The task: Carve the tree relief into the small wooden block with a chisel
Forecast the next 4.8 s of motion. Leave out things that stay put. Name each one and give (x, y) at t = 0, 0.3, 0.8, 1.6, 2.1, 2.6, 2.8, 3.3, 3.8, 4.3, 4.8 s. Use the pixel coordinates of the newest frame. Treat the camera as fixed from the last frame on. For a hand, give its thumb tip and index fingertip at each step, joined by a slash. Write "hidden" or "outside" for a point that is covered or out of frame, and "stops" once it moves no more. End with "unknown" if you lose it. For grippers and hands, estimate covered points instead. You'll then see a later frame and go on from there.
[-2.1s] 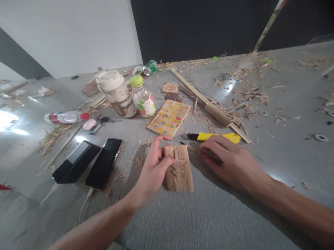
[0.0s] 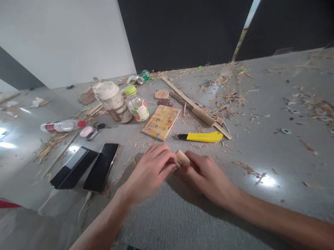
small carved wooden block: (183, 165) (183, 165) (184, 171) (184, 172) (184, 172) (182, 171) (183, 172) (186, 178) (185, 178) (184, 178) (183, 176)
left hand: (173, 162)/(173, 167) (174, 163)/(177, 167) (172, 161)/(174, 171) (175, 165)/(173, 176) (172, 163)/(175, 171) (176, 162)/(176, 155) (177, 163)/(177, 154) (181, 160)/(177, 150) (178, 162)/(178, 154) (177, 168)/(176, 154) (179, 170)/(178, 159)
right hand: (183, 165)/(191, 173) (182, 164)/(190, 173) (177, 165)/(187, 174) (175, 168)/(181, 169) (175, 168)/(181, 170) (175, 168)/(183, 173) (175, 167)/(185, 175) (183, 166)/(190, 175) (188, 166)/(192, 174) (183, 168)/(190, 175) (184, 169)/(192, 174)

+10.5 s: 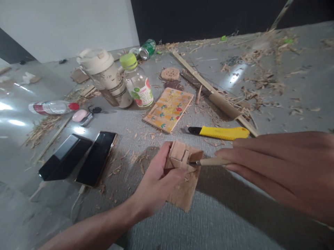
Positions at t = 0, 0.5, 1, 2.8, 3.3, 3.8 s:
small carved wooden block: (183, 176) (183, 177) (183, 180) (189, 182) (183, 181) (180, 179)
left hand: (190, 166)/(185, 156) (191, 167)/(186, 155) (190, 175)/(185, 165) (203, 176)/(190, 162) (190, 169)/(181, 163) (186, 166)/(177, 163)

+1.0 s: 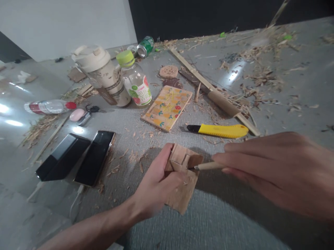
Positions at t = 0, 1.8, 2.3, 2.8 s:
left hand: (189, 173)/(184, 163) (201, 174)/(189, 160) (189, 167)/(180, 161) (185, 164)/(176, 161)

